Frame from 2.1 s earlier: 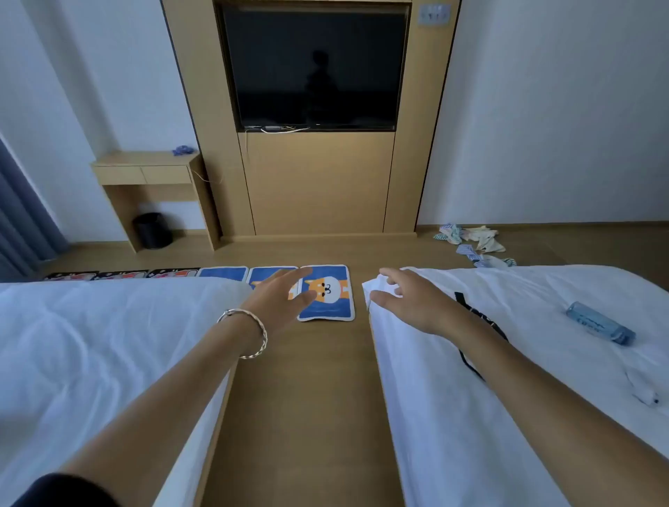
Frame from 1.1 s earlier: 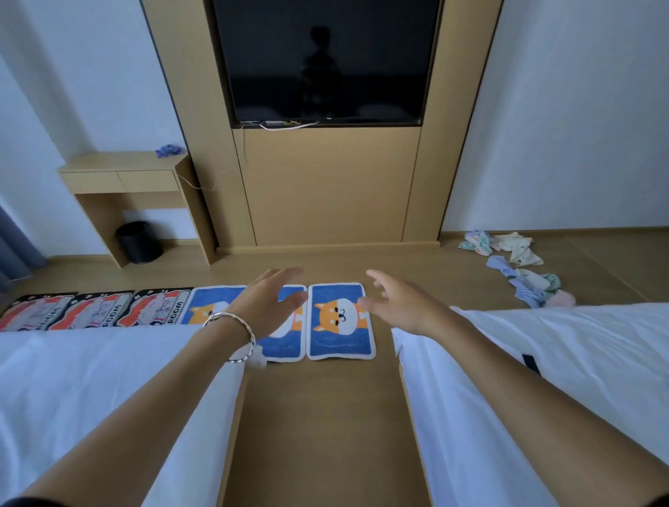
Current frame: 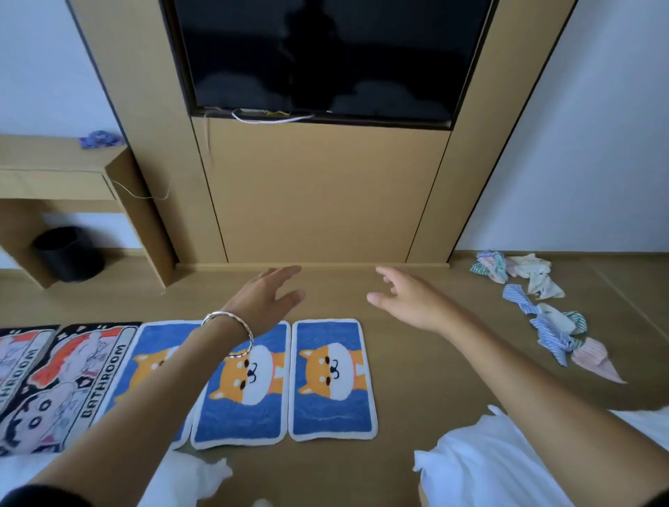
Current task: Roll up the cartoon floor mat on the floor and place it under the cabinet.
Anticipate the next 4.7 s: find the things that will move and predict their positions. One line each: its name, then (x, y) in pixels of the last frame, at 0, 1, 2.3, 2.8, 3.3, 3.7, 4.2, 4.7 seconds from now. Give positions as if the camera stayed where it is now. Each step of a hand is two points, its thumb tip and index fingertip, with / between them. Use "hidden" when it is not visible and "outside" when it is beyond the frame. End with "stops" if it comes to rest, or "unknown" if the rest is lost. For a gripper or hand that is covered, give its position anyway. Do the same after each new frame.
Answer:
left hand: (302, 286)/(301, 261) (315, 321)/(310, 306) (320, 435)/(322, 428) (315, 425)/(321, 418) (316, 438)/(316, 433) (320, 422)/(319, 418) (313, 427)/(316, 423) (313, 429)/(323, 413)
right hand: (367, 290)/(375, 262) (340, 323)/(341, 313) (344, 430)/(340, 427) (344, 422)/(342, 420) (352, 433)/(346, 427) (344, 420)/(344, 418) (348, 423)/(348, 421) (353, 428)/(346, 417)

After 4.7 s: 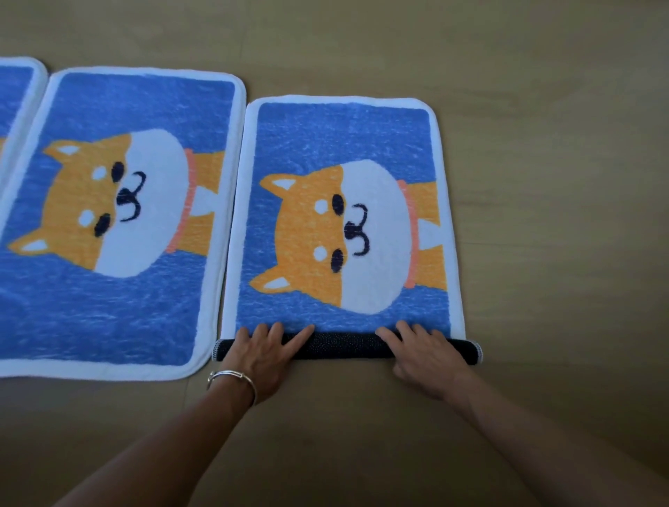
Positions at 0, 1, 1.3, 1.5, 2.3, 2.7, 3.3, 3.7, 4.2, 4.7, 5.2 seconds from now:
blue cartoon dog floor mat: (346, 228) (347, 223) (345, 217) (346, 218) (344, 253) (344, 251) (343, 257) (344, 264) (343, 269) (341, 273) (342, 281)
left hand: (287, 347)/(316, 312) (283, 360)/(300, 332) (287, 326)/(308, 304) (301, 330)/(309, 311) (326, 370)/(316, 346) (329, 360)/(328, 335) (322, 371)/(333, 325) (323, 384)/(329, 336) (325, 382)/(331, 340) (321, 372)/(323, 343) (322, 373)/(327, 339)
right hand: (396, 353)/(379, 322) (390, 349)/(390, 327) (382, 312)/(375, 299) (384, 309)/(376, 304) (389, 395)/(372, 363) (384, 378)/(370, 355) (371, 355)/(360, 337) (377, 363)/(361, 341) (372, 364)/(358, 341) (370, 367)/(360, 337) (368, 376)/(353, 338)

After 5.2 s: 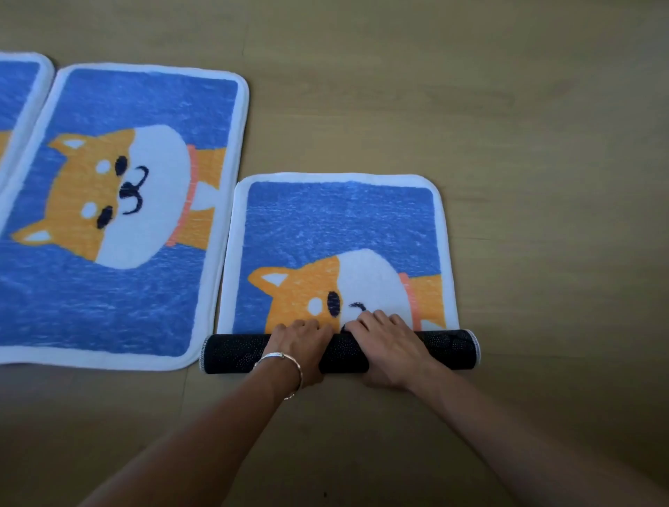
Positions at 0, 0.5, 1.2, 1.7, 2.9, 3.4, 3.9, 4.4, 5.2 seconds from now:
blue cartoon dog floor mat: (340, 274) (337, 285) (340, 288) (341, 298) (344, 322) (345, 332) (344, 349) (342, 293) (349, 378)
left hand: (319, 363)/(324, 330) (322, 368)/(328, 334) (320, 373)/(328, 323) (329, 358)/(331, 319) (331, 355)/(328, 301) (334, 371)/(329, 297) (328, 386)/(320, 327) (327, 319)/(317, 273) (328, 400)/(329, 339)
right hand: (364, 366)/(349, 329) (368, 385)/(362, 342) (358, 354)/(350, 318) (364, 368)/(351, 320) (358, 344)/(353, 303) (356, 360)/(357, 313) (356, 385)/(363, 327) (348, 313)/(354, 268) (361, 402)/(367, 351)

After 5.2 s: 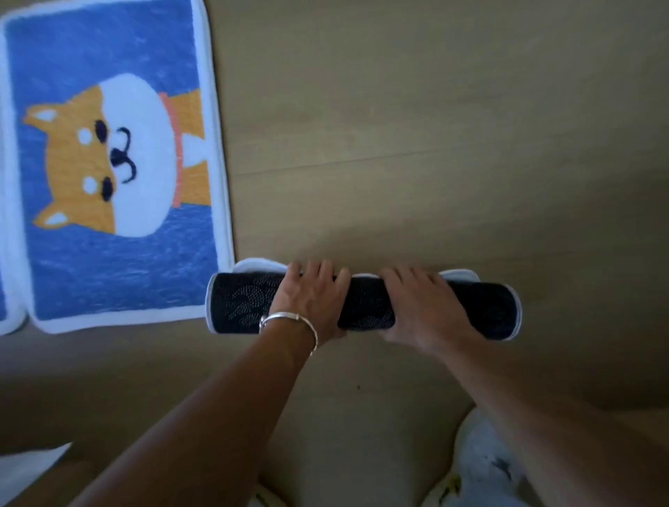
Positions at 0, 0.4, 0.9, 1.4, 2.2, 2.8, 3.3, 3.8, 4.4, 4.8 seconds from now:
blue cartoon dog floor mat: (363, 303) outside hidden hidden hidden hidden hidden hidden hidden outside

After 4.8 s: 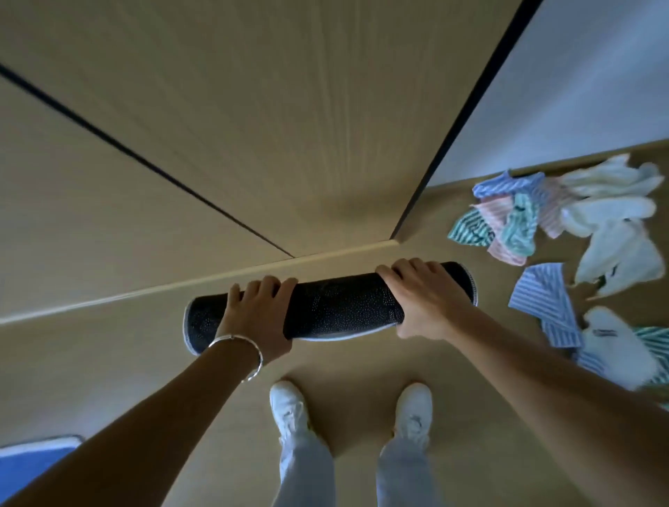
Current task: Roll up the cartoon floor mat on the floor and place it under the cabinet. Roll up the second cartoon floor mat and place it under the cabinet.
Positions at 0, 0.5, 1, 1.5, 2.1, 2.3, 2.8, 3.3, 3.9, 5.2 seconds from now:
blue cartoon dog floor mat: (332, 307) (340, 295) (340, 265) (327, 265) stops
left hand: (291, 328)/(294, 276) (311, 306)/(312, 283) (308, 290)/(307, 264) (317, 289)/(313, 269) unknown
right hand: (400, 325)/(380, 271) (378, 307)/(368, 279) (371, 278)/(361, 255) (358, 286)/(360, 267) unknown

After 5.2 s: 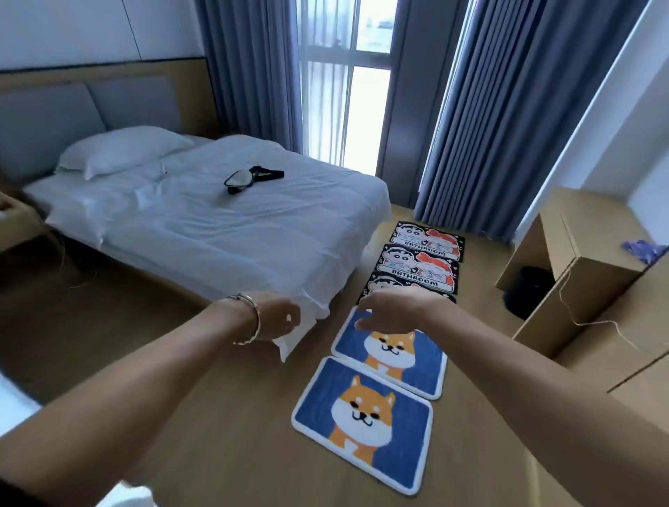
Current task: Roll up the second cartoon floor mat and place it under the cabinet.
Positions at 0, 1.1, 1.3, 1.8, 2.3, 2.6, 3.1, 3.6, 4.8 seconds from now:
blue cartoon dog floor mat: (363, 420) (363, 420) (363, 420) (363, 420) (363, 420) (363, 420) (363, 420) (363, 420) (364, 444)
left hand: (295, 320)/(300, 320) (275, 186)/(281, 188) (269, 181)/(274, 184) (334, 197)/(339, 202) (345, 280)/(351, 289) (330, 322)/(337, 332) (309, 381)/(315, 389) (305, 387)/(312, 390) (313, 421)/(313, 424)
right hand: (355, 322)/(359, 316) (297, 187)/(306, 188) (288, 179)/(295, 180) (343, 192)/(350, 203) (357, 301)/(353, 320) (337, 357)/(333, 371) (303, 409)/(313, 416) (297, 409)/(311, 406) (311, 461)/(311, 461)

